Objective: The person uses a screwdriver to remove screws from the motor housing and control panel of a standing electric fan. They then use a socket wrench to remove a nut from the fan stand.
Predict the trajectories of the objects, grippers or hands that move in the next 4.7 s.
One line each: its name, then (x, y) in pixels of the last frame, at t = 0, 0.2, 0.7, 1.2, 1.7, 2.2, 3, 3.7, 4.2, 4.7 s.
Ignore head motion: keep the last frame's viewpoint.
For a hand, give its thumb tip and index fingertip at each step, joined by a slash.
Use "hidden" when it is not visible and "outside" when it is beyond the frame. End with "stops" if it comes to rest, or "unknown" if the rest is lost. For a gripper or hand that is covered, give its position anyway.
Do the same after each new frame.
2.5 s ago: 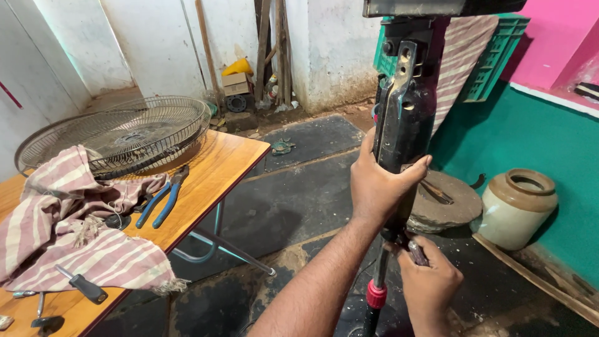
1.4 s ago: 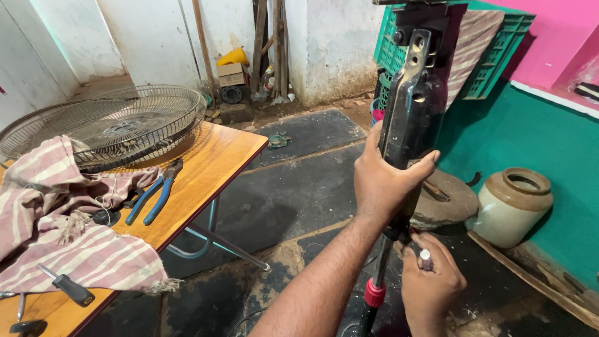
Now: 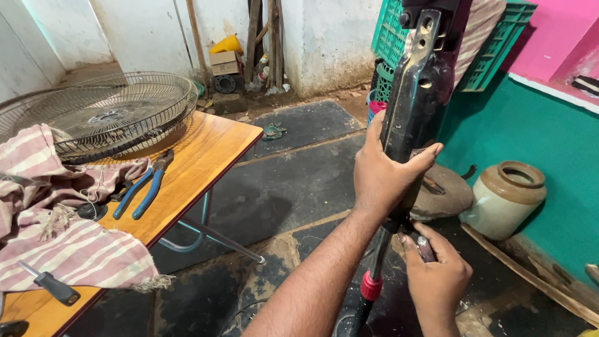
screwdriver with translucent purple handle: (424, 248) (422, 247) (429, 248) (433, 247) (433, 247) (425, 245) (443, 240) (441, 239) (436, 247) (432, 246)
right hand: (406, 239)/(420, 224) (406, 239)/(418, 224) (406, 240)/(420, 226) (406, 236)/(420, 222) (407, 241)/(418, 228) (406, 238)/(424, 220) (415, 236)/(425, 226) (422, 231)/(431, 218) (412, 235)/(420, 232) (406, 240)/(420, 225)

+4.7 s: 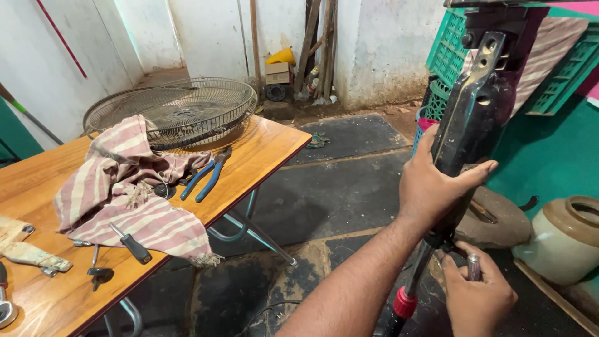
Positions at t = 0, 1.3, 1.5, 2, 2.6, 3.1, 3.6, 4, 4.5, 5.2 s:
black standing fan: (463, 154) (446, 176) (442, 179) (445, 184) (450, 192) (457, 191) (452, 159) (466, 164) (448, 166) (451, 171)
screwdriver with translucent purple handle: (474, 268) (489, 283) (489, 281) (483, 280) (478, 277) (469, 277) (467, 269) (492, 276) (481, 266) (483, 266)
bolt with black knob: (454, 251) (463, 260) (465, 260) (461, 258) (457, 251) (452, 253) (447, 242) hidden hidden hidden
left hand: (493, 169)/(441, 125) (477, 150)/(447, 124) (469, 146)/(444, 126) (471, 153)/(446, 128) (477, 164)/(449, 134) (490, 165)/(456, 135) (486, 159)/(430, 122) (500, 166)/(429, 128) (482, 164)/(413, 128) (487, 167)/(415, 133)
right hand: (445, 257)/(462, 244) (458, 266)/(468, 254) (459, 269)/(469, 257) (456, 266)/(467, 252) (455, 261)/(467, 249) (447, 258)/(464, 249) (448, 259)/(458, 247) (474, 263)/(474, 250) (470, 255)/(465, 243) (472, 261)/(475, 244)

